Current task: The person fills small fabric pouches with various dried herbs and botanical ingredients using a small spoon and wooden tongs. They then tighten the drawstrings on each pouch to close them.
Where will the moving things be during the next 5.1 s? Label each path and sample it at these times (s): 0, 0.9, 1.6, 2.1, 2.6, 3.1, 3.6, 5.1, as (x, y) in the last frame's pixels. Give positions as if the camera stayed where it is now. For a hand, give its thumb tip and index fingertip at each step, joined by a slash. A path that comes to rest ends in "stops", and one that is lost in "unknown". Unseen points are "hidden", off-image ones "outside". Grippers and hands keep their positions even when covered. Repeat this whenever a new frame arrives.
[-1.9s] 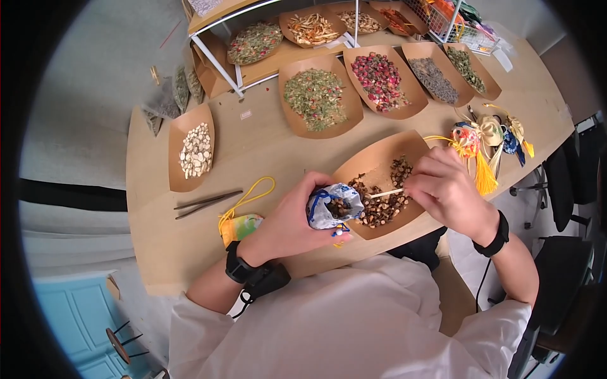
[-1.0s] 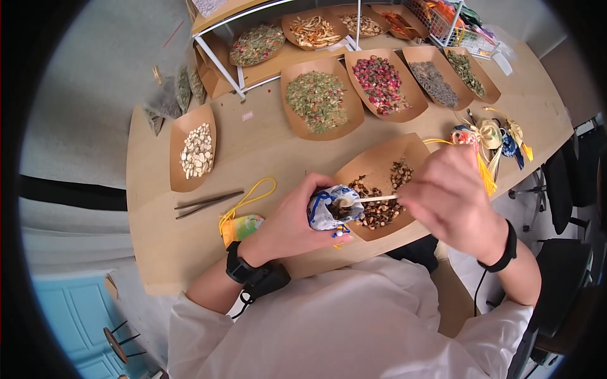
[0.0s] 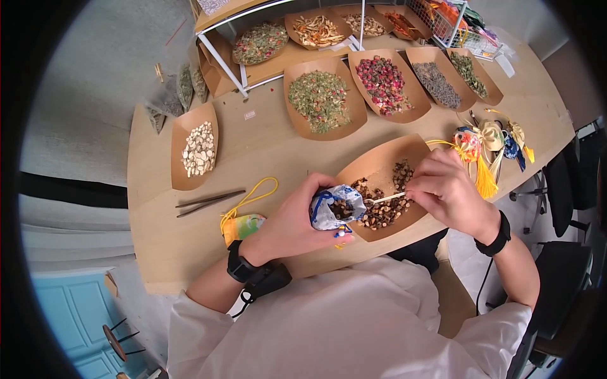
small pale spoon: (388, 198) (389, 189) (393, 173) (386, 198) (399, 188) (407, 174) (389, 202) (384, 195)
right hand: (414, 195)/(413, 192) (425, 190)/(423, 184) (424, 175)/(423, 172) (412, 197)/(412, 194) (432, 188)/(431, 184) (440, 172)/(439, 170) (412, 200)/(412, 198) (413, 197)/(414, 199)

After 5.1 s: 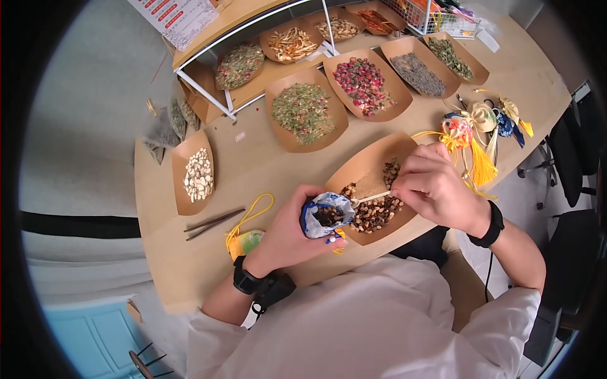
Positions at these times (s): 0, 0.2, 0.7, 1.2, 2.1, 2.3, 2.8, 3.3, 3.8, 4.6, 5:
blue and white drawstring pouch: (327, 215) (327, 214) (328, 214) (327, 214) (327, 214) (327, 214) (328, 214) (324, 211) (316, 237) (266, 276) (297, 272)
small pale spoon: (374, 196) (371, 197) (386, 178) (380, 171) (376, 191) (382, 184) (367, 196) (354, 194) (314, 224) (254, 293) (298, 289)
left hand: (345, 244)/(326, 196) (343, 244)/(326, 195) (343, 241)/(325, 195) (344, 241)/(326, 196) (343, 240)/(326, 195) (343, 239)/(326, 196) (342, 240)/(326, 195) (339, 237)/(322, 193) (325, 265)/(330, 208) (247, 317)/(317, 264) (312, 337)/(337, 237)
right hand: (404, 194)/(404, 196) (400, 196)/(400, 198) (418, 177)/(417, 176) (421, 174)/(421, 171) (405, 189)/(403, 188) (412, 184)/(411, 183) (402, 193)/(401, 190) (390, 193)/(390, 187) (356, 212)/(344, 202) (284, 304)/(276, 304) (340, 318)/(337, 319)

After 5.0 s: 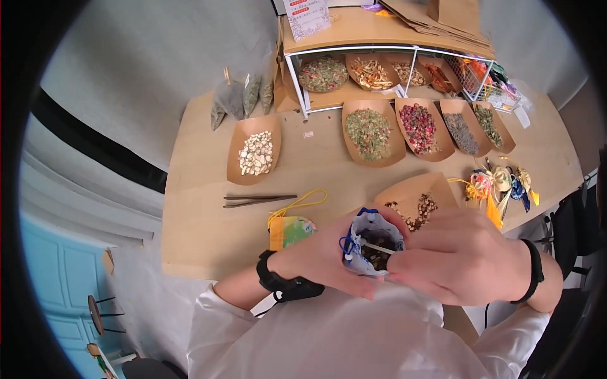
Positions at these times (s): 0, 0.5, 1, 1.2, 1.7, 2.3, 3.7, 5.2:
blue and white drawstring pouch: (372, 244) (381, 239) (383, 223) (383, 224) (383, 244) (406, 252) (370, 255) (356, 255)
small pale spoon: (383, 249) (381, 132) (355, 134) (356, 139) (372, 195) (472, 238) (450, 162) (436, 183)
left hand: (374, 298)/(403, 225) (394, 256)/(402, 208) (392, 239)/(395, 197) (394, 242)/(395, 197) (402, 264)/(400, 223) (421, 274)/(424, 234) (389, 270)/(395, 236) (373, 269)/(380, 240)
right hand: (407, 277)/(411, 272) (421, 213)/(404, 202) (412, 210)/(401, 197) (416, 209)/(402, 193) (425, 242)/(420, 229) (465, 246)/(467, 237) (467, 168)/(458, 165) (448, 177)/(445, 168)

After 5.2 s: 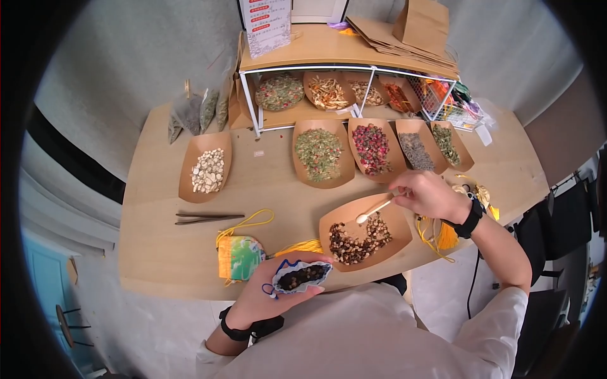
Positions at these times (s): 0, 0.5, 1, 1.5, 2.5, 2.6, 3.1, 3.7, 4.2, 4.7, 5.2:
blue and white drawstring pouch: (300, 277) (292, 276) (277, 281) (278, 282) (232, 280) (230, 282) (230, 282) (230, 285) (232, 284) (228, 286) (238, 284)
small pale spoon: (377, 208) (367, 213) (349, 214) (355, 236) (252, 228) (252, 221) (221, 197) (221, 197) (221, 197) (254, 186) (273, 180)
paper tray of dark brown herb pieces: (365, 232) (366, 236) (354, 232) (353, 232) (271, 202) (269, 195) (261, 164) stops
left hand: (317, 291)/(323, 263) (311, 290)/(313, 259) (297, 296)/(298, 265) (298, 297)/(299, 266) (249, 293)/(249, 267) (251, 293)/(248, 267) (248, 293)/(249, 271) (251, 294)/(250, 269) (251, 294)/(250, 270) (249, 295)/(249, 269) (259, 296)/(258, 268)
right hand: (399, 198)/(395, 188) (397, 206)/(403, 204) (389, 207)/(393, 209) (384, 212)/(386, 215) (305, 208)/(303, 207) (303, 206)/(300, 204) (299, 226)/(298, 213) (280, 203)/(278, 199) (265, 183)/(259, 176) (260, 191)/(255, 188) (295, 200)/(291, 194)

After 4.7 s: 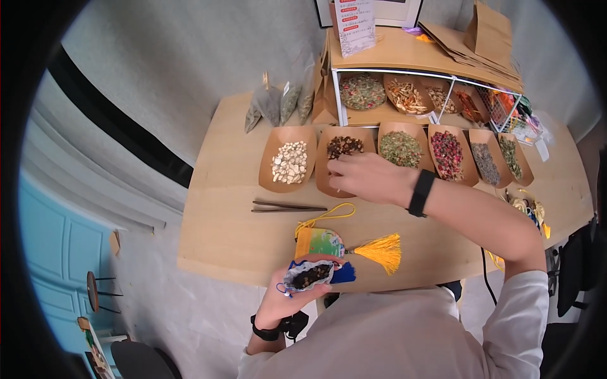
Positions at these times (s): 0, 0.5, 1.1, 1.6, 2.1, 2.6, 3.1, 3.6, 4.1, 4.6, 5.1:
blue and white drawstring pouch: (309, 276) (318, 276) (321, 275) (327, 277) (352, 283) (418, 272) (421, 267) (414, 262) (414, 263) (419, 265) (425, 268)
left hand: (329, 286)/(332, 261) (338, 288)/(341, 260) (337, 287)/(343, 261) (351, 293)/(358, 263) (371, 301)/(381, 253) (418, 294)/(423, 230) (408, 271)/(404, 263) (385, 266)/(373, 265) (387, 248)/(382, 257) (423, 296)/(430, 285) (411, 243)/(419, 253)
right hand: (346, 187)/(342, 183) (382, 198)/(379, 193) (402, 199)/(379, 185) outside (460, 336)/(438, 315) (442, 280)/(446, 269) (437, 271)/(439, 263) (455, 264)/(467, 267) (461, 268)/(474, 274) (429, 279)/(444, 278) (415, 303)/(427, 236)

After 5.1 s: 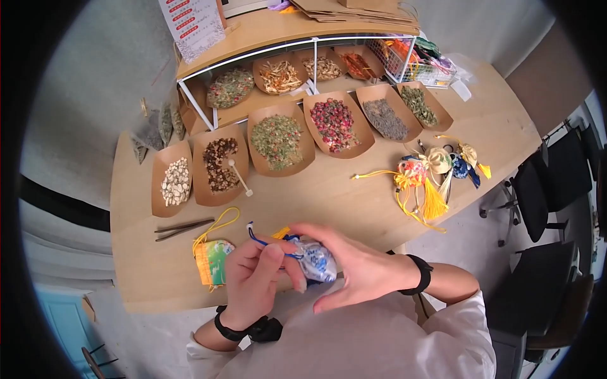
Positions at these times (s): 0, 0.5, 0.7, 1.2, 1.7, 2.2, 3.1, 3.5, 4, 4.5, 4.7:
blue and white drawstring pouch: (314, 261) (383, 198) (398, 186) (387, 198) (390, 189) stops
dark wooden tongs: (183, 227) (183, 227) (183, 227) (188, 227) (203, 248) (322, 234) (365, 209) (374, 198) (385, 193) (382, 193) (365, 205)
paper tray of white root slices: (173, 179) (173, 179) (173, 179) (173, 179) (173, 179) (173, 179) (173, 180) (147, 202) (267, 257) (294, 241) (296, 241)
left hand: (270, 244)/(290, 250) (275, 270)/(276, 236) (231, 267)/(233, 252) (182, 238)/(177, 226) (203, 268)/(200, 256) (309, 304)/(321, 288) (156, 193)/(158, 199) (131, 217)/(133, 223) (227, 252)/(229, 254) (245, 251)/(233, 259) (253, 253)/(247, 268)
right hand: (313, 302)/(296, 228) (380, 219)/(374, 181) (398, 203)/(394, 173) (383, 209)/(376, 183) (335, 274)/(319, 238) (331, 243)/(321, 242) (375, 220)/(369, 213) (386, 212)/(378, 207) (397, 208)/(389, 203) (393, 211)/(387, 203) (370, 224)/(367, 208)

